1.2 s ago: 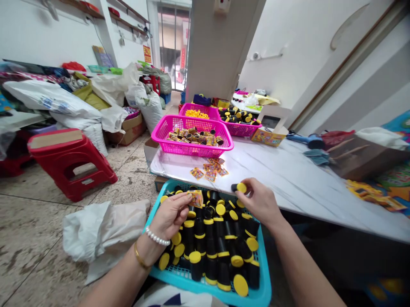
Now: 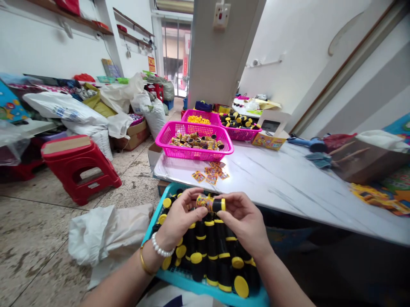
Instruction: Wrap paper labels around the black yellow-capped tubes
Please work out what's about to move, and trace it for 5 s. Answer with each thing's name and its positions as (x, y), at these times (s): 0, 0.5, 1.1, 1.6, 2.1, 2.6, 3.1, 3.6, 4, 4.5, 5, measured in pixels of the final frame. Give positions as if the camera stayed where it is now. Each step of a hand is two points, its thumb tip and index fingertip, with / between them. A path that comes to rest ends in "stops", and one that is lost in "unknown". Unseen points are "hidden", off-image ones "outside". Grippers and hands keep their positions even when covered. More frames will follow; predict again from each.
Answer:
black tube with yellow cap: (216, 205) (213, 220) (213, 224) (211, 226) hidden hidden hidden hidden hidden hidden hidden
colorful printed paper label: (204, 203) (209, 216) (210, 219) (211, 224) hidden hidden hidden hidden hidden hidden hidden
colorful printed paper label: (199, 177) (199, 177) (199, 177) (199, 177) (199, 177) (196, 175) (198, 198) (198, 213) (192, 216) (204, 221) (200, 217)
black tube with yellow cap: hidden hidden hidden hidden hidden hidden hidden hidden hidden (245, 227) (219, 223)
left hand: (208, 207)/(204, 193) (220, 227)/(219, 213) (215, 222)/(213, 225) (212, 214)/(214, 223) (186, 206)/(190, 207) (187, 185)/(186, 189) (197, 195)/(195, 199) (191, 210)/(193, 210) (193, 217)/(192, 218) (202, 219)/(204, 218) (199, 213)/(199, 213)
right hand: (218, 211)/(222, 201) (222, 227)/(220, 220) (221, 232)/(219, 215) (212, 233)/(209, 219) (217, 149)/(216, 144) (198, 176)/(200, 180) (198, 197)/(201, 199) (203, 203)/(207, 219) (196, 213)/(197, 226) (244, 231)/(249, 224) (219, 230)/(215, 216)

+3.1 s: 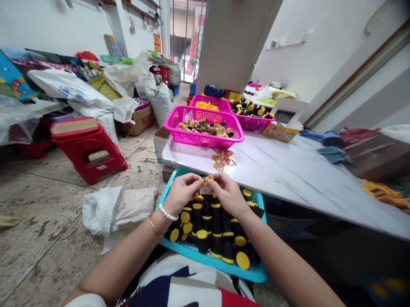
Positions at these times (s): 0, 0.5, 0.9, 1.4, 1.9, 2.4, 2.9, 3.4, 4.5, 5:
colorful printed paper label: (207, 182) (207, 195) (201, 198) (213, 204) (208, 200) (208, 203) (208, 205) (207, 204) (219, 202) (217, 212)
black tube with yellow cap: hidden hidden hidden (250, 212) (227, 206) (221, 207) (221, 210) (218, 210) (220, 203) (219, 214)
left hand: (207, 179)/(203, 183) (201, 192)/(202, 192) (202, 199)/(200, 200) (210, 201)/(211, 201) (208, 196)/(207, 196) (207, 197)/(207, 199) (207, 198)/(204, 202) (209, 206)/(208, 196) (221, 208)/(222, 197) (218, 202)/(217, 206)
right hand: (207, 181)/(209, 183) (212, 186)/(215, 202) (205, 196)/(205, 207) (249, 216)/(254, 210) (228, 212)/(224, 199) (220, 211)/(214, 198) (223, 214)/(212, 194) (218, 213)/(212, 201) (225, 212)/(226, 204) (224, 217)/(222, 207)

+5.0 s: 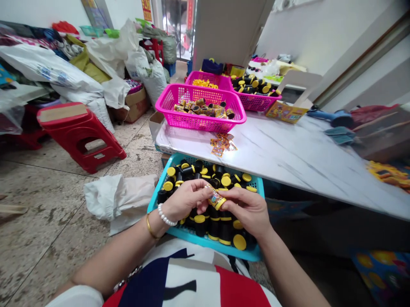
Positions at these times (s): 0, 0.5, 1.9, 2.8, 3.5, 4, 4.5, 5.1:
colorful printed paper label: (215, 199) (216, 197) (222, 192) (221, 189) (220, 197) (216, 208) (215, 218) (213, 101)
black tube with yellow cap: (217, 200) (218, 198) (222, 193) (223, 190) (222, 198) (218, 209) (217, 220) (214, 104)
left hand: (216, 188)/(215, 192) (216, 183)/(214, 194) (223, 180)/(220, 192) (231, 197)/(227, 185) (229, 201)/(224, 195) (216, 202)/(216, 206) (214, 202)/(213, 216) (198, 205)/(201, 206)
right hand: (222, 204)/(219, 193) (222, 201)/(221, 190) (227, 196)/(229, 191) (233, 202)/(236, 188) (225, 204)/(226, 194) (223, 213)/(222, 205) (218, 221)/(217, 214) (220, 115)/(219, 104)

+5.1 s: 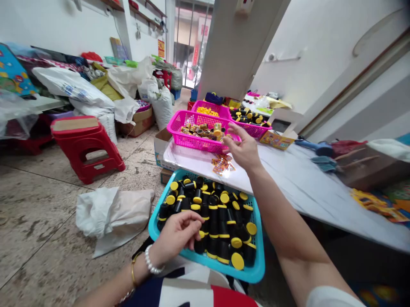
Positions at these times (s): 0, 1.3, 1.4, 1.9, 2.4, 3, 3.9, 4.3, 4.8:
colorful printed paper label: hidden (220, 193) (223, 205) (225, 201) (218, 213) (213, 212) (196, 210) (194, 208) (202, 212)
black tube with yellow cap: hidden hidden hidden hidden hidden hidden (225, 201) (228, 209) (222, 210)
left hand: (201, 220)/(202, 222) (222, 190)/(220, 185) (224, 202)/(224, 191) (219, 209)/(216, 209) (213, 200)/(210, 205) (213, 209)/(212, 217) (194, 207)/(193, 208) (192, 202)/(190, 206) (202, 205)/(198, 209)
right hand: (223, 142)/(222, 133) (237, 190)/(230, 190) (228, 196)/(223, 200) (229, 199)/(225, 214) (224, 206)/(224, 221) (217, 213)/(215, 222) (232, 202)/(223, 199) (229, 213)/(227, 200) (223, 210)/(222, 207)

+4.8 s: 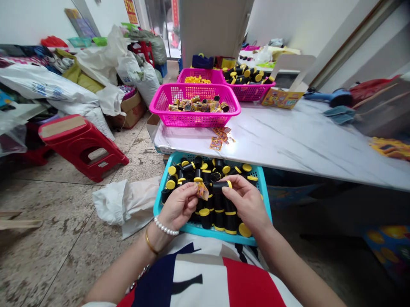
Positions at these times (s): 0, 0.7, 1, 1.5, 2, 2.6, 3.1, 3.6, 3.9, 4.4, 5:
colorful printed paper label: (202, 191) (203, 192) (203, 188) (200, 189) (204, 190) (211, 184) (208, 192) (214, 193) (207, 173) (203, 180) (201, 180)
black tube with yellow cap: (222, 187) (215, 193) (214, 191) (206, 191) (207, 190) (213, 185) (211, 193) (217, 194) (208, 173) (205, 181) (202, 182)
left hand: (201, 185)/(198, 189) (200, 186)/(199, 189) (199, 185)/(196, 180) (210, 193)/(208, 185) (212, 197)/(213, 186) (209, 187)/(210, 172) (214, 190)/(214, 191) (215, 186)/(215, 197) (211, 184)/(213, 183) (197, 172)/(205, 176) (197, 167)/(202, 180)
right hand: (222, 187)/(222, 183) (213, 196)/(217, 189) (212, 198)/(215, 185) (214, 200)/(212, 188) (217, 199)/(215, 190) (218, 192)/(221, 186) (218, 195)/(218, 189) (221, 199)/(220, 186) (212, 179)/(210, 173) (208, 178)/(203, 172) (208, 182)/(206, 179)

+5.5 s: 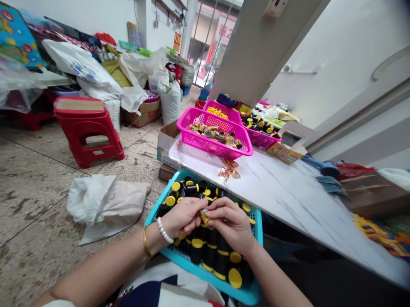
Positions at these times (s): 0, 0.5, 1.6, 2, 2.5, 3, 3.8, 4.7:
colorful printed paper label: (205, 215) (242, 150) hidden hidden hidden hidden hidden hidden
black tube with yellow cap: (206, 217) (241, 150) hidden hidden hidden hidden hidden hidden
colorful printed paper label: hidden hidden (213, 195) (217, 198) (213, 203) (213, 204) (212, 205) (211, 211)
left hand: (210, 195)/(207, 215) (209, 195)/(215, 205) (213, 190)/(207, 195) (207, 192)/(207, 197) (209, 198)/(208, 199) (207, 199)/(204, 203) (206, 200)/(203, 203) (211, 207)/(209, 209)
right hand: (210, 220)/(207, 217) (241, 155)/(242, 146) (218, 199)/(219, 186) (222, 192)/(221, 207) (220, 197)/(222, 213) (219, 199)/(222, 214) (218, 200)/(219, 215) (238, 216)/(241, 217)

